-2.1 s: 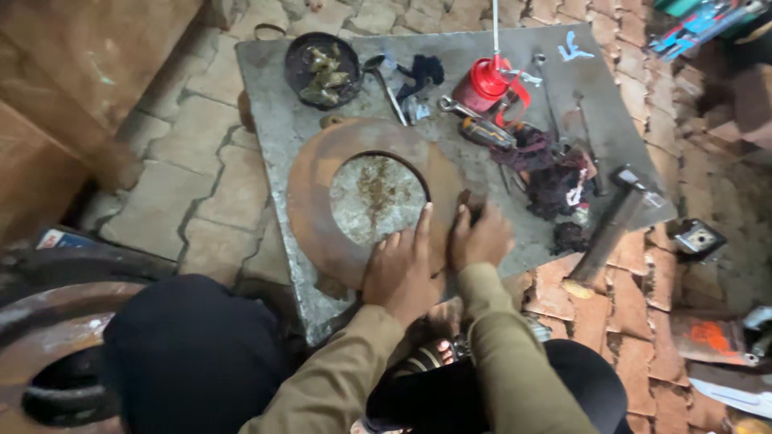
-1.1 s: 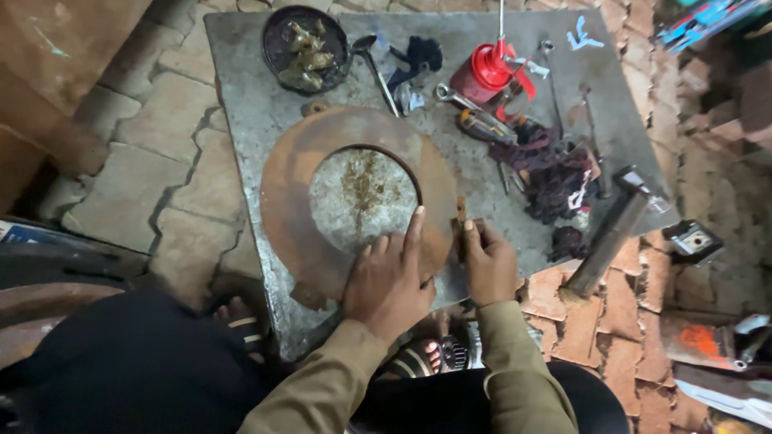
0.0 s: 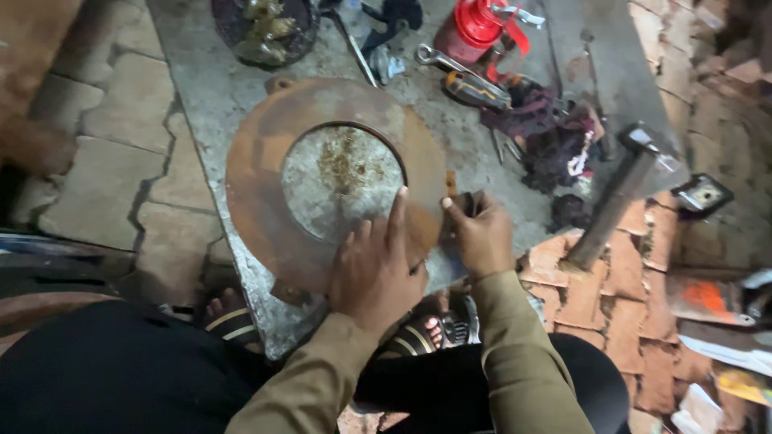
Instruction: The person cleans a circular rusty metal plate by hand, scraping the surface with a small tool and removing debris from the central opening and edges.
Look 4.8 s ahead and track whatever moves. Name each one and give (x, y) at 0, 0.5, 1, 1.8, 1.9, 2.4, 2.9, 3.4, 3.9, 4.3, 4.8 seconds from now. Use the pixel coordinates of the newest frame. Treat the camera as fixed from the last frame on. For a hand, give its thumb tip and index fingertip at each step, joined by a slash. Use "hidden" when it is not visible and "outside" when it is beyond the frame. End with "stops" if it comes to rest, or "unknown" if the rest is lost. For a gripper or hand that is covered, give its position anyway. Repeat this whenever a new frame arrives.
rusty ring-shaped metal plate: (338, 187) (334, 187) (333, 189) (332, 192) (332, 192) (335, 187) (334, 194) (336, 194) (328, 197) (337, 196) (336, 222)
small dark piece of sandpaper: (462, 206) (467, 219) (463, 221) (463, 188) (461, 206) (458, 175) (434, 163) (414, 133) (434, 219) (430, 237) (428, 239)
left hand: (422, 267)/(400, 186) (422, 268)/(397, 185) (420, 271)/(395, 187) (424, 273)/(398, 193) (423, 271)/(396, 190) (424, 268)/(398, 188) (420, 272)/(398, 192) (421, 274)/(398, 195) (415, 274)/(391, 194) (419, 286)/(403, 197) (346, 276)/(359, 181)
right hand: (446, 204)/(453, 214) (449, 207)/(461, 212) (446, 213)/(463, 222) (447, 187)/(468, 192) (446, 202)/(466, 206) (441, 179)/(468, 172) (416, 166)/(473, 130) (398, 143)/(457, 98) (417, 220)/(469, 180) (417, 237)/(459, 212) (409, 237)/(436, 228)

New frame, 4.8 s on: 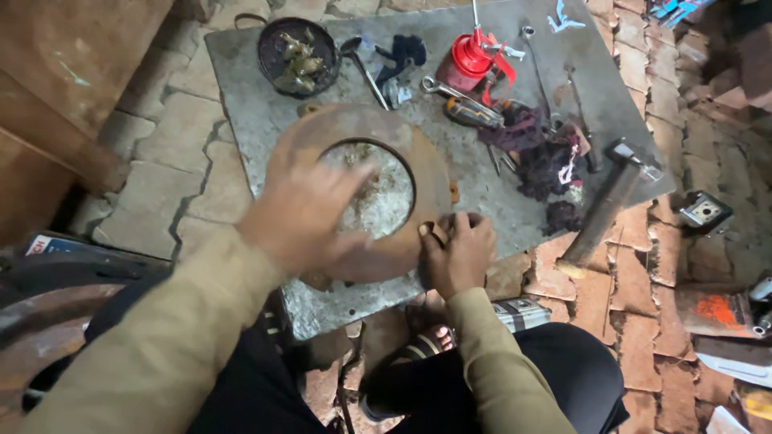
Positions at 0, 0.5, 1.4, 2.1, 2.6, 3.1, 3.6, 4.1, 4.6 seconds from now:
small dark piece of sandpaper: (438, 230) (430, 217) (433, 210) (426, 224) (443, 212) (446, 209) (447, 196) (448, 204) (448, 212)
left hand: (368, 241)/(377, 158) (334, 260)/(338, 236) (333, 278)/(327, 222) (341, 281)/(334, 225) stops
right hand: (421, 229)/(445, 220) (419, 218)/(436, 209) (422, 213)/(439, 203) (416, 223)/(434, 213) (428, 210)/(449, 207) (431, 209)/(453, 207) (436, 197)/(459, 193) (433, 205)/(454, 203) (434, 209)/(455, 208)

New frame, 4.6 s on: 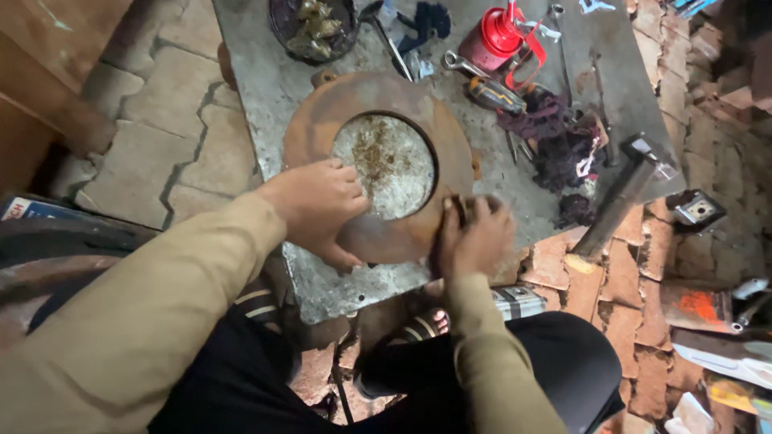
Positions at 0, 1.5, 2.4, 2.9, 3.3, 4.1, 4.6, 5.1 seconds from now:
rusty ring-shaped metal plate: (379, 169) (380, 160) (380, 161) (378, 159) (380, 152) (358, 180) stops
small dark piece of sandpaper: (460, 209) (427, 230) (456, 216) (467, 214) (467, 194) (454, 193) (459, 185) (459, 199)
left hand: (350, 268)/(343, 211) (363, 263)/(352, 209) (366, 264)/(354, 211) (363, 260)/(352, 208) (375, 256)/(359, 206) (380, 293)/(347, 243) (381, 291)/(351, 243) (374, 292)/(353, 243)
right hand: (446, 204)/(467, 204) (418, 227)/(434, 220) (442, 210)/(459, 210) (451, 208)/(472, 208) (456, 193)/(478, 192) (441, 192)/(464, 192) (447, 184)/(464, 188) (445, 195)/(463, 196)

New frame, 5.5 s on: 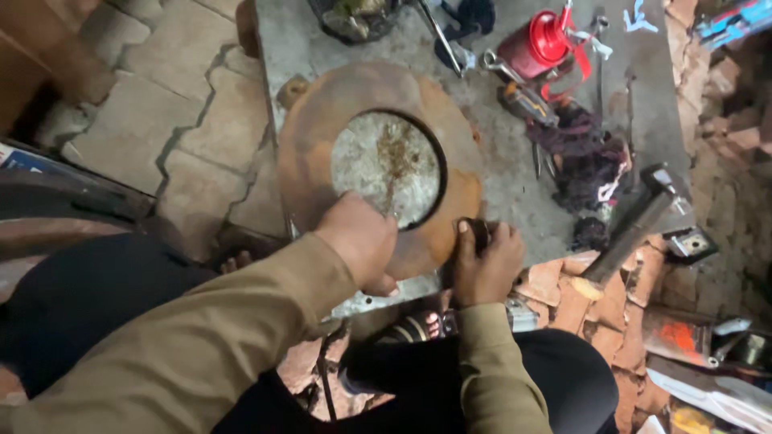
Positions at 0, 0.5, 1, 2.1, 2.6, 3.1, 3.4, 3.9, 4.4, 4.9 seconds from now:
small dark piece of sandpaper: (476, 231) (480, 212) (521, 191) (485, 229) (487, 218) (495, 197) (483, 211) (482, 226) (477, 228) (470, 211)
right hand: (462, 221)/(482, 225) (466, 209)/(490, 210) (528, 189)/(535, 159) (468, 246)/(482, 211) (480, 239)/(479, 216) (482, 214)/(480, 190) (471, 224)/(476, 202) (458, 236)/(471, 211) (457, 234)/(467, 207) (457, 223)/(469, 195)

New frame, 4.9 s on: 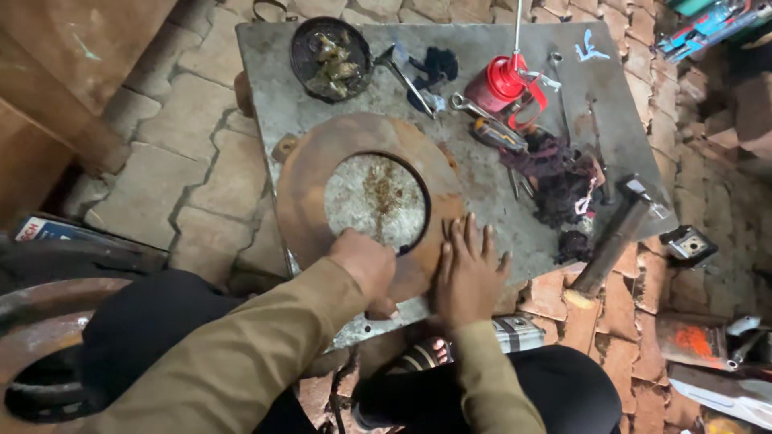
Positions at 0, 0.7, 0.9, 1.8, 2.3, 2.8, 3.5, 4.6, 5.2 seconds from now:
small dark piece of sandpaper: (455, 229) (448, 200) (439, 241) (446, 229) (442, 226) (445, 235) (453, 204) (460, 238) (457, 223)
right hand: (445, 242)/(453, 215) (441, 223)/(449, 198) (432, 257)/(440, 229) (444, 245)/(452, 216) (438, 241)/(445, 215) (439, 246)/(448, 220) (450, 224)/(460, 202) (446, 249)/(457, 223) (440, 237)/(449, 216)

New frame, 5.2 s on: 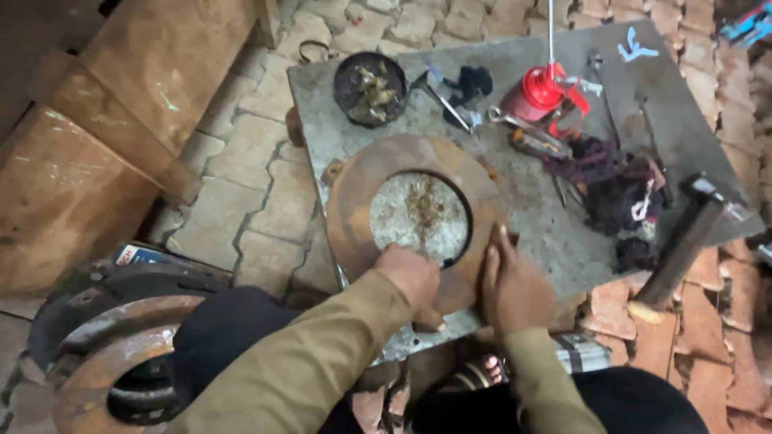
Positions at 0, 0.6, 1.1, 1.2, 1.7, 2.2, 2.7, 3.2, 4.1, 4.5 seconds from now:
small dark piece of sandpaper: (505, 237) (508, 221) (511, 224) (506, 244) (497, 243) (494, 239) (493, 231) (487, 220) (486, 219) (490, 231)
right hand: (489, 252)/(497, 231) (498, 235)/(503, 219) (502, 244)/(501, 230) (502, 255)/(498, 237) (493, 255)/(490, 236) (487, 249)/(484, 231) (490, 243)/(487, 221) (486, 241)/(479, 216) (479, 234)/(481, 222) (484, 239)/(481, 225)

